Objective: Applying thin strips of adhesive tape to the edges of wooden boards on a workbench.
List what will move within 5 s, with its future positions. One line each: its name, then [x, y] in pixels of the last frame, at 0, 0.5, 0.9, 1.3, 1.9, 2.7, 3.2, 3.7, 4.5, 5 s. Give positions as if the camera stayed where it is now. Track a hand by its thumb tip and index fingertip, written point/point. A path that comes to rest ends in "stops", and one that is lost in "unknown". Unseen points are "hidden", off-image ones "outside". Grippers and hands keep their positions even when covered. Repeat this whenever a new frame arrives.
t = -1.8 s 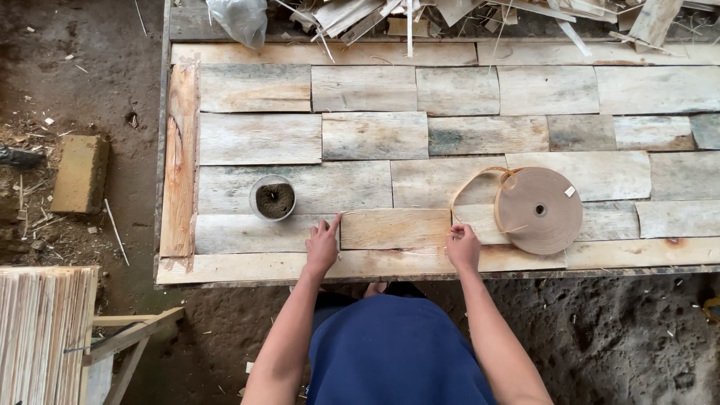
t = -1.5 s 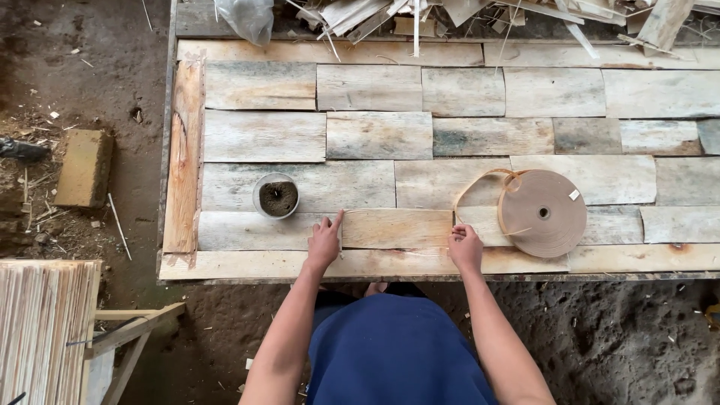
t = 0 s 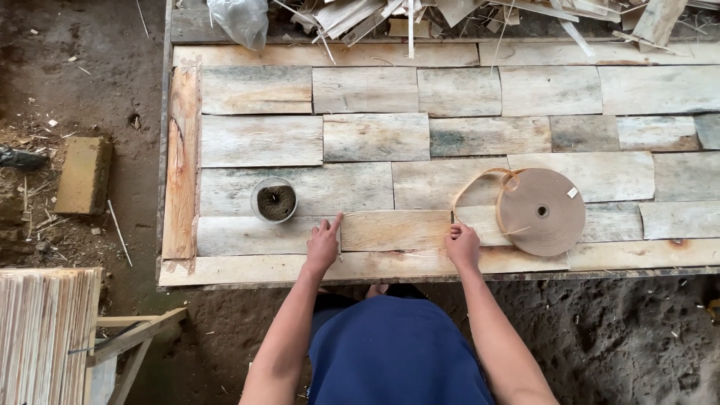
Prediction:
large roll of brown paper tape: [542, 211] [542, 211] [542, 211] [542, 211] [542, 211] [587, 230] stops
left hand: [336, 244]/[341, 215] [337, 244]/[334, 216] [377, 223]/[379, 212] [431, 203]/[432, 208] [409, 203]/[409, 202] [391, 194]/[391, 185] [390, 193]/[392, 189] [390, 192]/[395, 190] [395, 189]/[398, 185] [397, 194]/[398, 185]
right hand: [447, 238]/[450, 229] [476, 211]/[476, 215] [453, 215]/[456, 212] [426, 228]/[423, 224] [497, 212]/[534, 199] [537, 222]/[582, 219] [522, 188]/[521, 183] [510, 194]/[513, 192] stops

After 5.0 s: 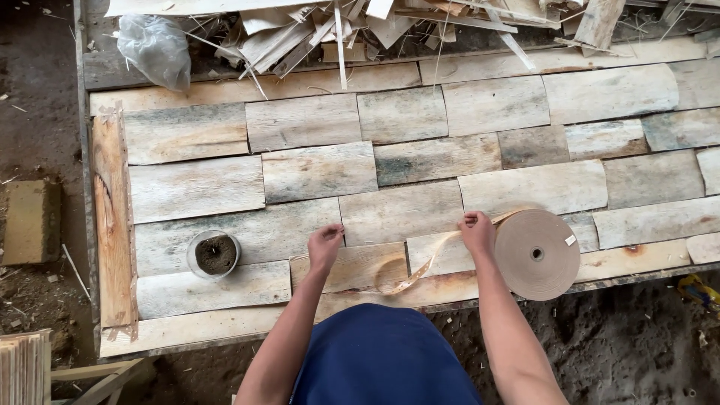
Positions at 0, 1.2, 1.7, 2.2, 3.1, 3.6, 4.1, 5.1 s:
large roll of brown paper tape: [537, 254] [537, 254] [537, 254] [537, 254] [537, 254] [536, 254] [535, 256] [464, 247]
left hand: [341, 237]/[342, 227] [356, 251]/[351, 233] [356, 252]/[352, 235] [357, 212]/[358, 194] [373, 196]/[374, 174] [411, 271]/[400, 262] [411, 274]/[411, 270] [263, 287]/[266, 286]
right hand: [458, 225]/[465, 218] [457, 225]/[464, 218] [458, 224]/[465, 218] [459, 218]/[465, 214] [481, 220]/[484, 215] [486, 262]/[532, 254] [489, 263]/[537, 256] [416, 269]/[460, 249]

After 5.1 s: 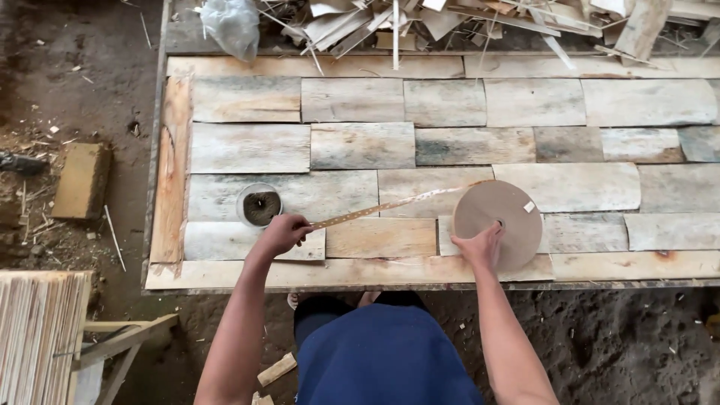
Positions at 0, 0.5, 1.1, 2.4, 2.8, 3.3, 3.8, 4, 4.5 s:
short strip of perforated brown tape: [343, 217] [321, 221] hidden [262, 223] [255, 237] [259, 229] [236, 200] [223, 187] [215, 176]
left hand: [310, 231]/[311, 232] [293, 234]/[289, 229] [289, 198]/[287, 201] [261, 221]/[259, 224] [253, 237]/[247, 239] [245, 214]/[253, 210] [237, 193]/[230, 178] [219, 179]/[209, 165] [204, 165]/[190, 154]
right hand: [450, 238]/[494, 225] [454, 230]/[493, 213] [439, 185]/[431, 182] [247, 237]/[258, 218] [251, 244]/[254, 235] [250, 236]/[252, 234] [239, 224]/[238, 230] [236, 216]/[237, 225] [244, 205]/[249, 207]

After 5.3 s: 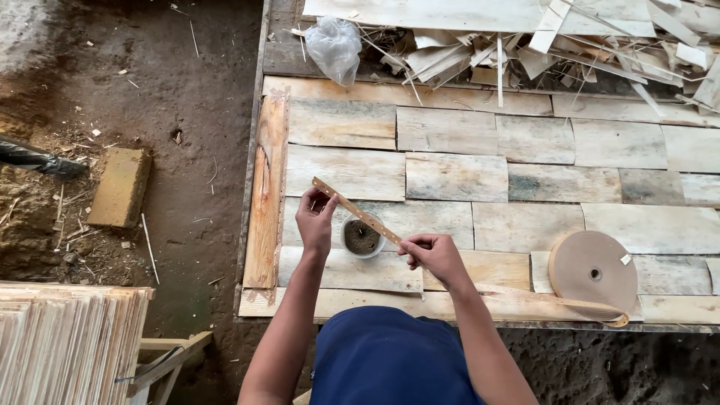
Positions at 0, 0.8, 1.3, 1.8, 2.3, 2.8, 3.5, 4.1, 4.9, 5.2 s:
short strip of perforated brown tape: [358, 211] [352, 211] [349, 212] [347, 214] [341, 222] [374, 248] [380, 247] [368, 231] [368, 223] [369, 225]
left hand: [338, 197]/[322, 186] [327, 196]/[308, 183] [325, 196]/[300, 184] [322, 198]/[298, 187] [316, 208]/[287, 196] [389, 262]/[396, 242] [383, 248]/[402, 231] [373, 240]/[382, 213] [373, 229]/[375, 197] [373, 231]/[378, 199]
right hand: [402, 244]/[401, 245] [403, 245]/[403, 243] [400, 244]/[400, 242] [399, 245]/[397, 244] [393, 247]/[394, 246] [393, 256]/[391, 254] [389, 255]/[396, 252] [451, 219]/[454, 206] [379, 225]/[378, 220] [377, 227]/[375, 224]

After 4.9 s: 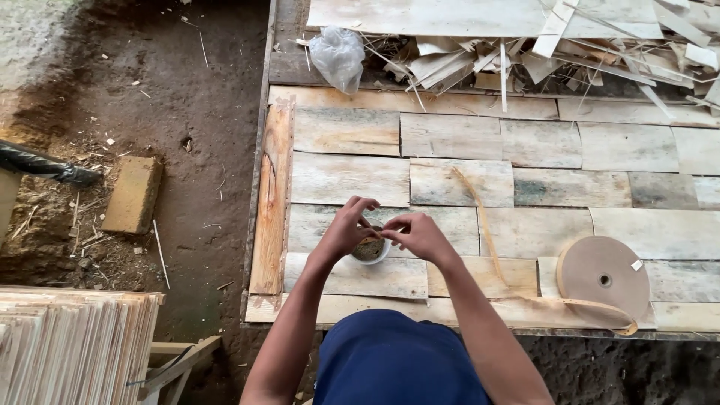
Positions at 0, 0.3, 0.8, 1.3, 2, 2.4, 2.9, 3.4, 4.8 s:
short strip of perforated brown tape: [372, 232] [373, 234] [355, 237] [329, 239] [331, 233] [336, 233] [353, 232] [390, 246] [460, 224]
left hand: [377, 238]/[379, 206] [377, 240]/[382, 207] [332, 223]/[331, 203] [374, 263]/[372, 237] [383, 275]/[375, 237] [383, 275]/[371, 233] [379, 272]/[368, 233] [381, 272]/[371, 237] [458, 228]/[451, 205]
right hand: [383, 234]/[382, 229] [381, 236]/[379, 233] [377, 245]/[378, 243] [376, 246]/[376, 245] [378, 243]/[378, 240] [379, 246]/[382, 240] [391, 250]/[397, 242] [415, 245]/[425, 236] [481, 220]/[478, 211]

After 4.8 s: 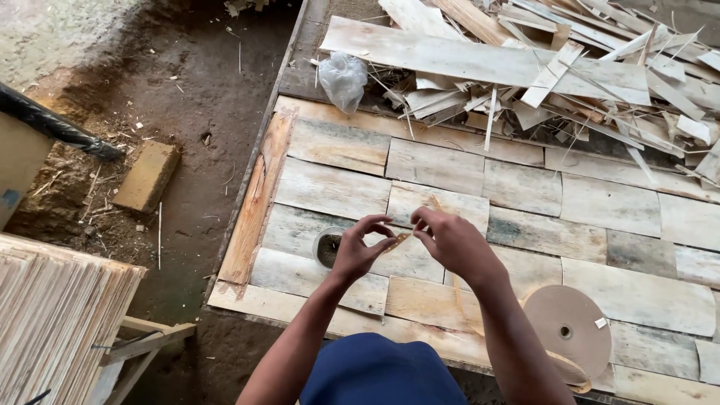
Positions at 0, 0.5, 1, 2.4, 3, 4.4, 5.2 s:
short strip of perforated brown tape: [398, 239] [388, 219] [384, 223] [401, 198] [396, 202] [388, 199] [389, 200]
left hand: [397, 242]/[394, 220] [390, 222]/[379, 202] [385, 223]/[374, 204] [382, 245]/[378, 228] [389, 247]/[384, 238] [381, 233]/[376, 232] [380, 233]/[376, 234]
right hand: [416, 237]/[415, 229] [395, 216]/[397, 208] [393, 216]/[393, 212] [417, 154]/[418, 151] [406, 162]/[407, 158] [394, 163]/[395, 163] [393, 163]/[394, 163]

